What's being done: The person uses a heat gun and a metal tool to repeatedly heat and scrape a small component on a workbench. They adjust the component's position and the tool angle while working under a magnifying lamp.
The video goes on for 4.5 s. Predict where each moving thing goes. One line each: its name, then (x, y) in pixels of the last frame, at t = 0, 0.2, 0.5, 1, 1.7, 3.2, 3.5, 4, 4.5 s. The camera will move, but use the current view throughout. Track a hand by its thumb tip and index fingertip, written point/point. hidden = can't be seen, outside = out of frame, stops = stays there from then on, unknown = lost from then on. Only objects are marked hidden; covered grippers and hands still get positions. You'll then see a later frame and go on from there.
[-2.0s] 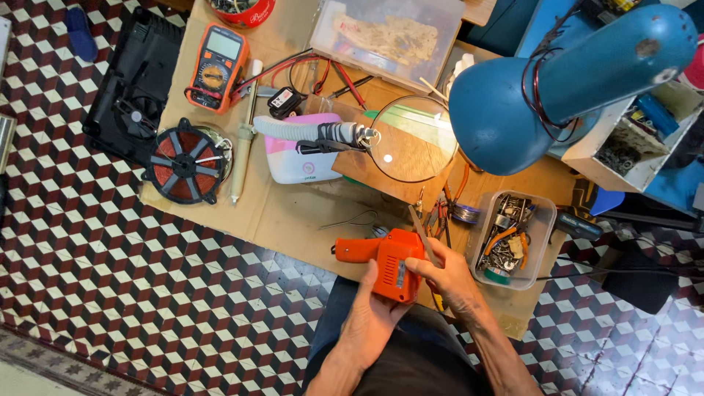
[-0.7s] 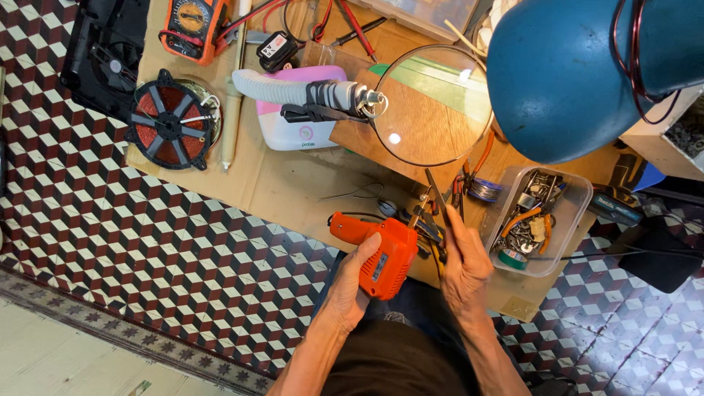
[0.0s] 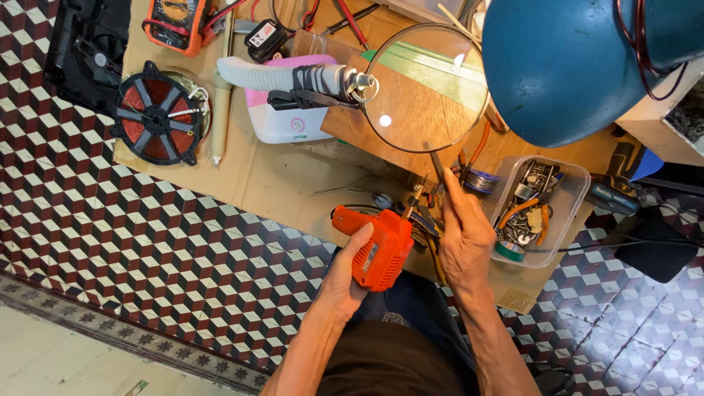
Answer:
flat metal file: (442, 179) (437, 191) (446, 188) (437, 185) (455, 180) (460, 176) (457, 198) (449, 184) (439, 188)
left hand: (364, 228)/(388, 227) (366, 228)/(387, 226) (365, 228)/(387, 225) (368, 225)/(388, 222) (364, 223)/(391, 229) (366, 228)/(391, 230) (382, 241)/(382, 231) stops
right hand: (445, 206)/(448, 177) (443, 223)/(447, 193) (450, 223)/(452, 194) (445, 219)/(449, 188) (458, 216)/(464, 188) (464, 210)/(468, 183) (462, 239)/(465, 212) (457, 221)/(458, 192) (450, 220)/(451, 192)

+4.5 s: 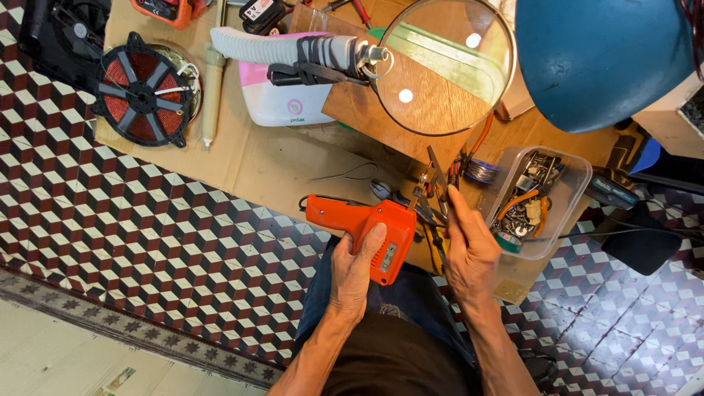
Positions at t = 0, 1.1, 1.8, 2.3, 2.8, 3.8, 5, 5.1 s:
flat metal file: (441, 178) (450, 178) (442, 178) (439, 165) (459, 172) (444, 172) (441, 155) (453, 155)
left hand: (377, 230)/(380, 224) (400, 244)/(373, 224) (400, 241)/(373, 223) (408, 244)/(373, 222) (414, 244)/(369, 214) (409, 243)/(369, 210) stops
right hand: (451, 212)/(454, 183) (460, 214)/(462, 184) (447, 200)/(452, 171) (437, 205)/(447, 177) (457, 208)/(469, 180) (449, 212)/(454, 182) (448, 184)/(451, 156) (454, 186)/(459, 159)

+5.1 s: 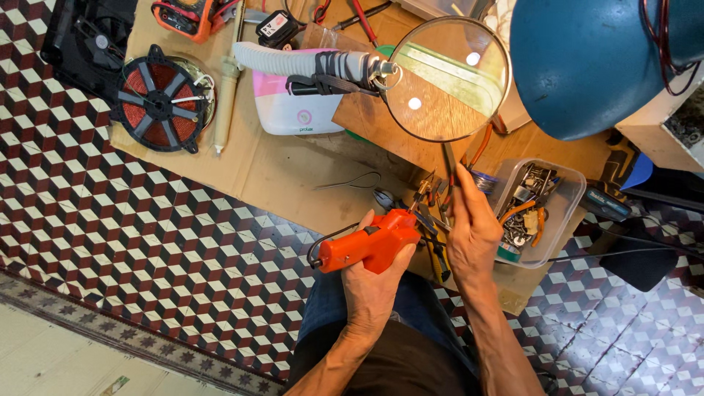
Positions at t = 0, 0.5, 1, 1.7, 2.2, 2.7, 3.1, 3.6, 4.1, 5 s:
orange soldering gun: (389, 239) (388, 238) (387, 237) (387, 234) (389, 240) (390, 241) (388, 244) (378, 239) stops
flat metal file: (453, 168) (452, 178) (438, 182) (442, 167) (456, 171) (448, 179) (457, 168) (412, 218) (404, 211) (450, 194)
left hand: (412, 247)/(374, 214) (411, 247)/(373, 213) (404, 247)/(373, 212) (406, 245)/(371, 211) (386, 236)/(387, 224) (383, 234)/(387, 224) (366, 223)/(390, 223) (347, 222)/(366, 217) (400, 282)/(357, 217) (394, 268)/(356, 218)
right hand: (454, 197)/(459, 172) (454, 213)/(459, 186) (447, 216)/(453, 188) (444, 196)/(447, 168) (458, 208)/(463, 182) (450, 213)/(456, 186) (458, 199)/(466, 173) (415, 250)/(411, 234) (411, 246)/(409, 235) (460, 229)/(463, 209)

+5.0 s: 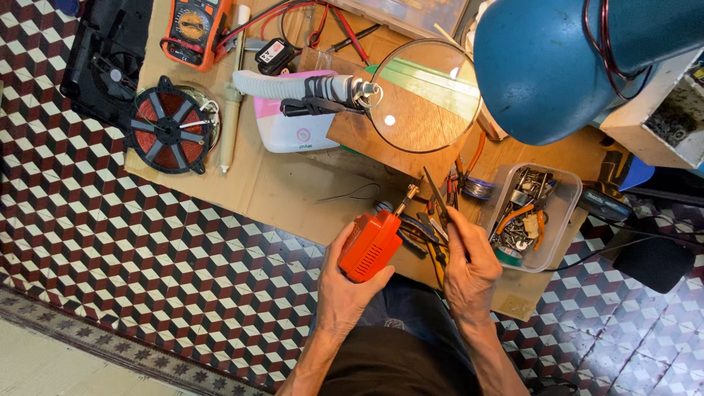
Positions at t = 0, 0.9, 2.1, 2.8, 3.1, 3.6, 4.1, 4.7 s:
flat metal file: (438, 197) (452, 178) (454, 179) (434, 178) (428, 192) (429, 180) (431, 179) (431, 187)
left hand: (390, 270)/(352, 225) (395, 270)/(352, 226) (387, 271)/(362, 243) (377, 261)/(365, 247) (389, 266)/(364, 249) (390, 265)/(365, 250) (379, 261)/(369, 248) (338, 236)/(373, 249)
right hand: (450, 229)/(451, 210) (453, 208)/(457, 186) (460, 212)/(463, 191) (444, 203)/(444, 181) (442, 224)/(441, 202) (438, 208)/(438, 184) (439, 207)/(441, 185) (445, 223)/(445, 199)

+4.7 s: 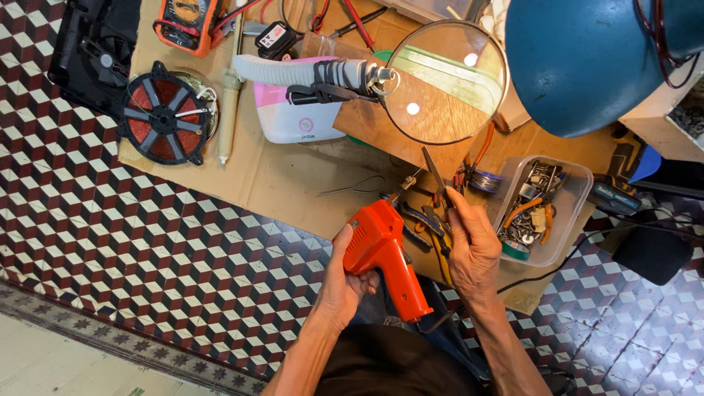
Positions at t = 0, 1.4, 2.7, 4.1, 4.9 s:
orange soldering gun: (374, 238) (371, 235) (376, 260) (528, 321) (569, 301)
left hand: (340, 229)/(375, 241) (344, 234)/(372, 243) (378, 287)/(360, 266) (465, 160)/(481, 148) (466, 164)/(476, 161)
right hand: (451, 216)/(451, 191) (457, 212)/(459, 184) (470, 251)/(472, 218) (480, 286)/(502, 255) (490, 288)/(494, 258)

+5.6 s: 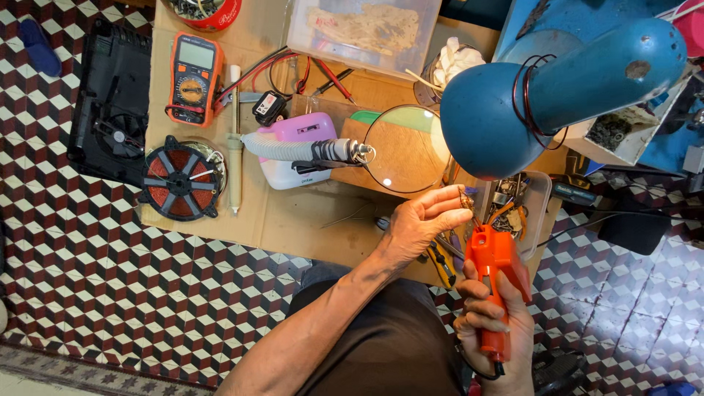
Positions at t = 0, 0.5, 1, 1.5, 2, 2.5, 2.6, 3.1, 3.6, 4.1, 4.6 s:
orange soldering gun: (495, 266) (484, 260) (484, 254) (502, 254) (504, 256) (516, 252) (522, 250) (541, 259) (521, 260) (523, 263) (498, 265)
left hand: (462, 213)/(462, 187) (431, 199)/(432, 198) (412, 195)/(422, 207) (458, 223)/(459, 208) (466, 227)/(463, 208) (467, 226)/(462, 207) (469, 226)/(463, 209) (473, 230)/(468, 207) (486, 209)/(488, 190) (481, 217)/(467, 194) (470, 218)/(479, 217)
right hand: (505, 277)/(470, 266) (509, 266)/(459, 253) (498, 259)/(457, 248) (470, 264)/(451, 249) (465, 266)/(454, 252) (477, 260)/(462, 246) (485, 257)/(469, 242) (495, 260)/(481, 242) (471, 261)/(470, 239) (472, 262)/(470, 240) (451, 264)/(444, 259)

